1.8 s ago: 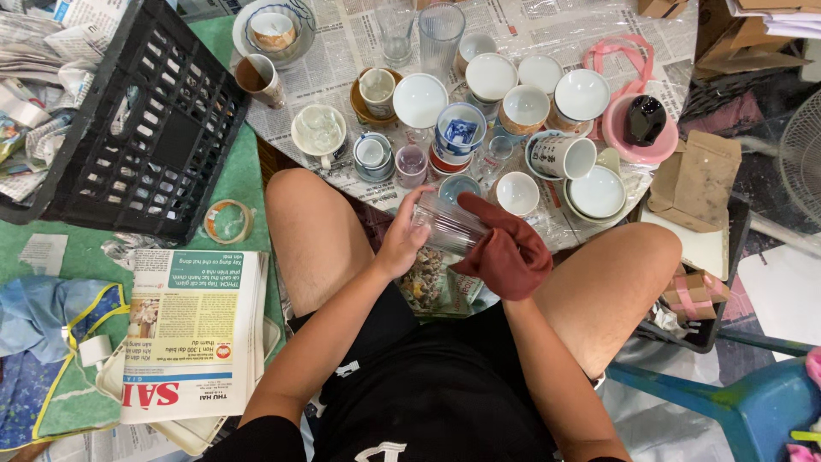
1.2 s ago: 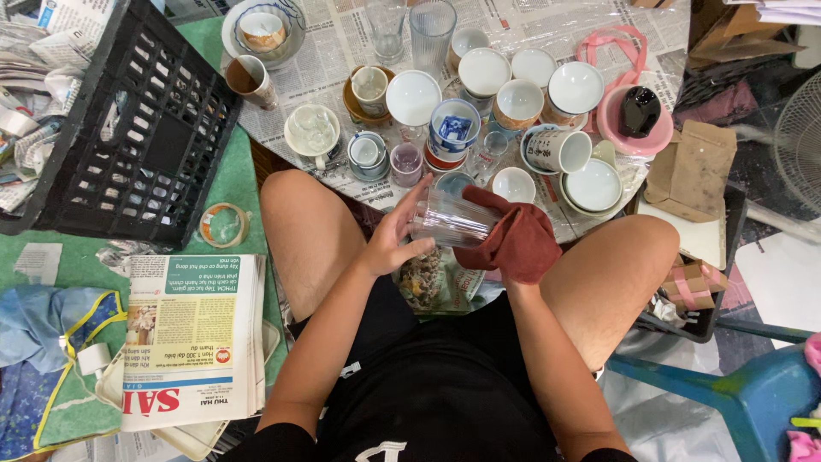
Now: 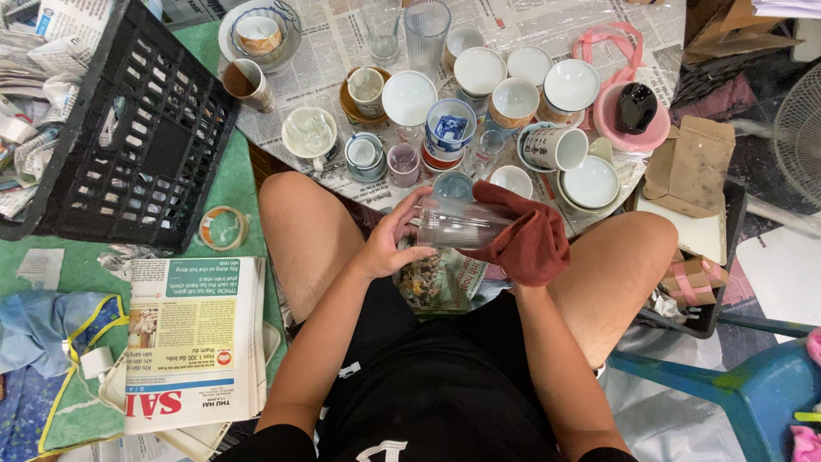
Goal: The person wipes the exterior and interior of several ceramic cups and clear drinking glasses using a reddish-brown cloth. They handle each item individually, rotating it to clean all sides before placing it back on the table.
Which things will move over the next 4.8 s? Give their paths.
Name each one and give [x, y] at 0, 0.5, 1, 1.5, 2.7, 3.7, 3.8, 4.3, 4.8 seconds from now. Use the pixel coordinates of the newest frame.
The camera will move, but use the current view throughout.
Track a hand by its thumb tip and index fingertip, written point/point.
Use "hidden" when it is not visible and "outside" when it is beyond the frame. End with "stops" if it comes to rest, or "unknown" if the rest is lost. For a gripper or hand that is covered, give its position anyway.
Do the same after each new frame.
ribbed clear drinking glass: [459, 225] [426, 239] [439, 240] [437, 238] [416, 230] [433, 232] [430, 240] [441, 250] [409, 229]
reddish-brown cloth: [526, 240] [451, 287] [468, 272] [470, 264] [473, 272] [494, 261] [489, 267] [472, 278] [457, 262]
left hand: [433, 252]/[429, 186] [408, 247]/[431, 205] [444, 263]/[449, 216] [455, 253]/[439, 208] [373, 232]/[388, 183] [409, 243]/[413, 193] [409, 247]/[418, 197] [448, 270]/[450, 224] [403, 234]/[404, 194]
right hand: [484, 223]/[492, 187] [447, 270]/[445, 265] [425, 270]/[428, 240] [420, 270]/[433, 217] [448, 265]/[445, 238] [478, 243]/[472, 228] [473, 252]/[464, 243] [430, 277]/[441, 231] [408, 271]/[418, 218]

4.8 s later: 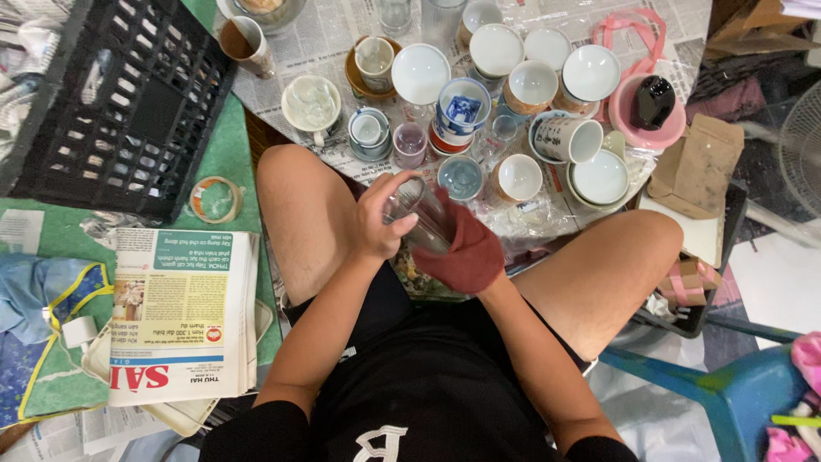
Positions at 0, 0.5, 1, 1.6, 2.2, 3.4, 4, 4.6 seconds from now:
ribbed clear drinking glass: [419, 216] [369, 187] outside outside outside outside stops
tall curved clear glass: [395, 14] [395, 14] [395, 14] [395, 14] [395, 14] outside [435, 222] [421, 207]
reddish-brown cloth: [467, 253] [477, 266] [439, 213] [415, 184] [409, 172] [425, 210] [441, 270] [438, 256]
left hand: [414, 221]/[415, 178] [324, 180]/[352, 114] outside outside outside outside [410, 255]/[440, 166] [415, 217]/[430, 169]
right hand: [416, 259]/[429, 204] [456, 285]/[438, 251] [407, 236]/[424, 218] [398, 210]/[399, 187] [392, 224]/[382, 192] [400, 264]/[377, 198] [441, 271]/[426, 217] [421, 260]/[423, 206]

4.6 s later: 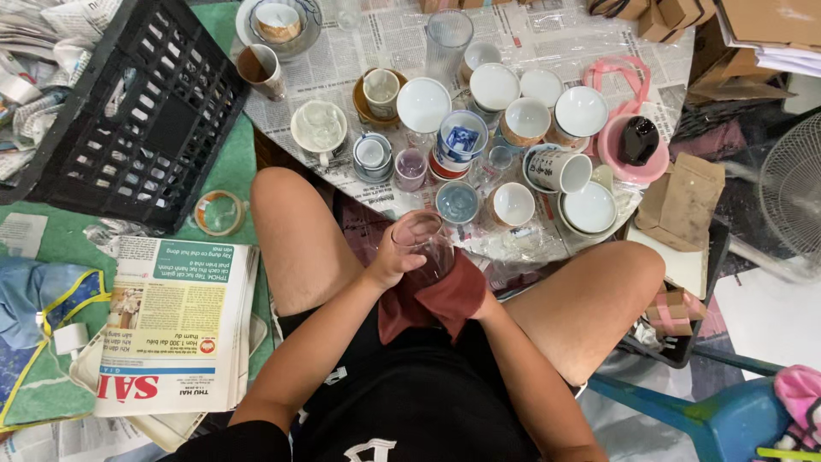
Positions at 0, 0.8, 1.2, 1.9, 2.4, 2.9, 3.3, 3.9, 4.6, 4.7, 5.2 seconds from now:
tall curved clear glass: [423, 246] [431, 255] [406, 252] [408, 256] [403, 258] [399, 253] [407, 254] [395, 265] [419, 223] [427, 227] [424, 243]
reddish-brown cloth: [439, 296] [476, 263] [459, 263] [445, 271] [443, 292] [431, 309] [437, 311] [436, 306] [446, 275] [445, 278] [441, 272]
left hand: [420, 260]/[435, 214] [480, 283]/[473, 274] [433, 251]/[427, 245] [423, 260]/[414, 246] [404, 269]/[393, 275] [386, 263]/[389, 269] [398, 269]/[397, 275] [394, 264]/[402, 268] [430, 224]/[412, 232] [426, 223]/[413, 235] [424, 229]/[413, 240]
right hand: [422, 300]/[426, 248] [442, 272]/[456, 245] [433, 291]/[437, 248] [431, 300]/[434, 253] [461, 266]/[459, 259] [450, 279]/[438, 244] [438, 263]/[432, 240] [448, 282]/[443, 256] [467, 301]/[434, 280] [459, 306]/[431, 281] [435, 305]/[445, 261]

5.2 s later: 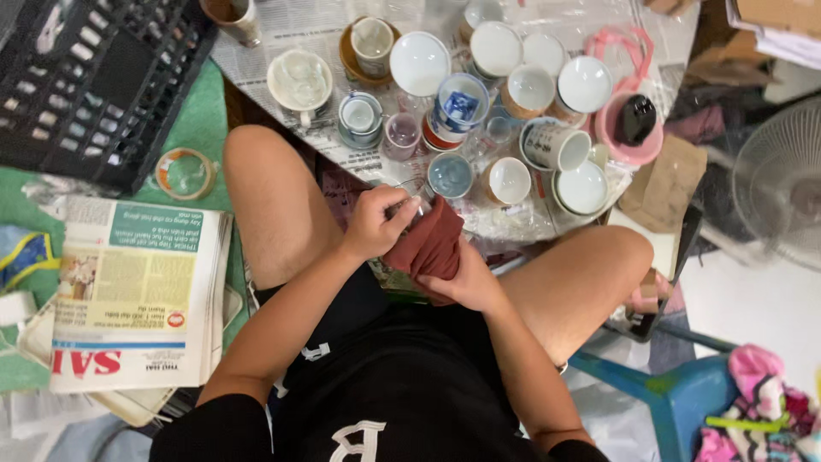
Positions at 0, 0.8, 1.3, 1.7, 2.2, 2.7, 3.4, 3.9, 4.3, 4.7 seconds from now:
tall curved clear glass: [413, 212] [407, 209] [406, 207] [417, 184] [419, 202] [415, 214] [435, 224] [418, 225] [404, 228] [410, 233]
reddish-brown cloth: [431, 244] [448, 237] [449, 249] [468, 232] [466, 234] [466, 249] [466, 229] [447, 247] [422, 298] [414, 295]
left hand: [417, 199]/[404, 210] [386, 176]/[388, 197] [373, 187]/[378, 215] [373, 179]/[385, 143] [395, 194]/[403, 168] [402, 235]/[413, 171] [443, 253]/[439, 196] [420, 253]/[428, 196] [384, 211]/[420, 188] [395, 262]/[438, 203]
right hand: [424, 279]/[435, 233] [444, 247]/[465, 215] [468, 231]/[460, 211] [473, 240]/[498, 207] [447, 262]/[484, 208] [472, 255]/[469, 224] [417, 266]/[449, 207] [413, 282]/[423, 216] [459, 287]/[423, 239] [434, 297]/[407, 251]

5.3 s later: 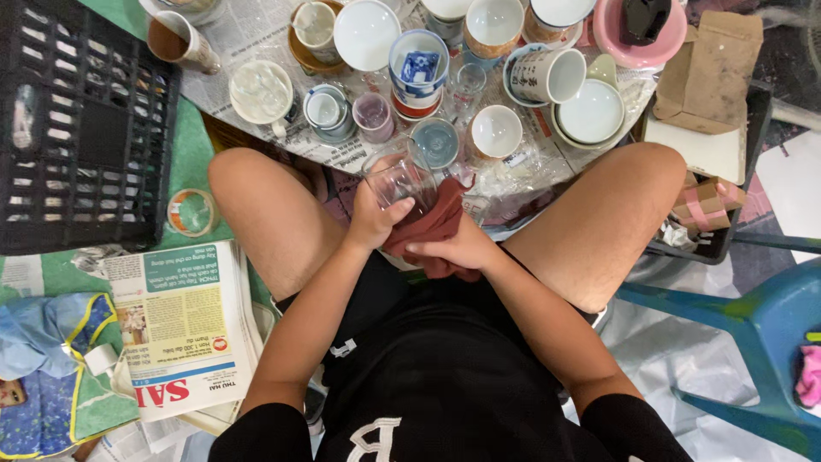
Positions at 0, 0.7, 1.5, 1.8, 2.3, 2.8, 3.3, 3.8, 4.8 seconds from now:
tall curved clear glass: [402, 189] [406, 208] [410, 179] [431, 202] [422, 204] [414, 203] [404, 225] hidden hidden
reddish-brown cloth: [434, 227] [424, 263] [450, 203] [468, 196] [473, 203] [461, 208] [434, 208] [387, 221] [363, 234]
left hand: [411, 200]/[408, 157] [384, 229]/[421, 154] [429, 212]/[404, 145] [445, 237]/[424, 162] [440, 240]/[418, 164] [434, 237]/[419, 163] [434, 252]/[442, 194] [402, 209]/[425, 169] [402, 204]/[404, 167]
right hand: [413, 249]/[409, 207] [440, 262]/[407, 231] [410, 236]/[417, 189] [405, 219]/[424, 166] [404, 210]/[427, 165] [405, 234]/[416, 192] [421, 289]/[415, 227] [420, 312]/[398, 221] [358, 246]/[345, 172]

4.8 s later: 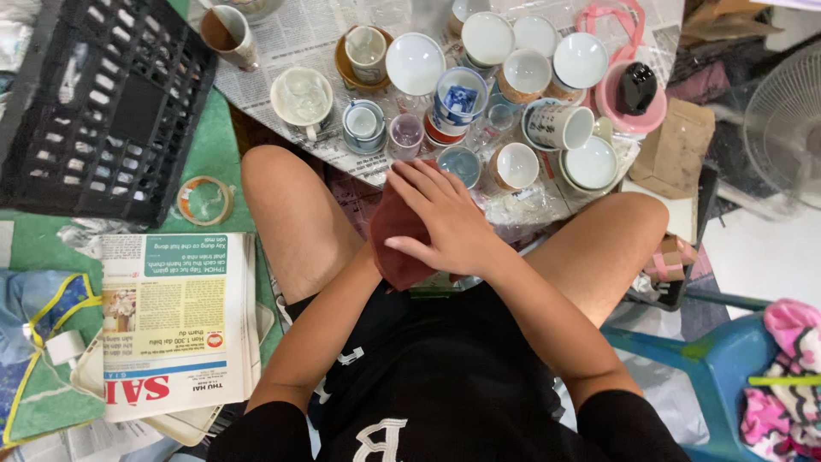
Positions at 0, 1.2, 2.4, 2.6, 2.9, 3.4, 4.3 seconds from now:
tall curved clear glass: hidden hidden [394, 190] [412, 211] [443, 226] [426, 208] [432, 202]
reddish-brown cloth: [400, 234] [411, 214] [420, 222] [428, 256] [426, 299] [427, 272] [448, 238]
left hand: [429, 215]/[433, 184] [455, 216]/[456, 183] [394, 216]/[395, 153] [409, 235]/[424, 168] [403, 252]/[455, 183] [428, 244]/[448, 182] [440, 223]/[433, 164]
right hand: [393, 244]/[393, 175] [429, 245]/[429, 193] [414, 257]/[425, 208] [416, 273]/[415, 231] [442, 262]/[427, 217] [441, 272]/[419, 237] [422, 253]/[422, 216]

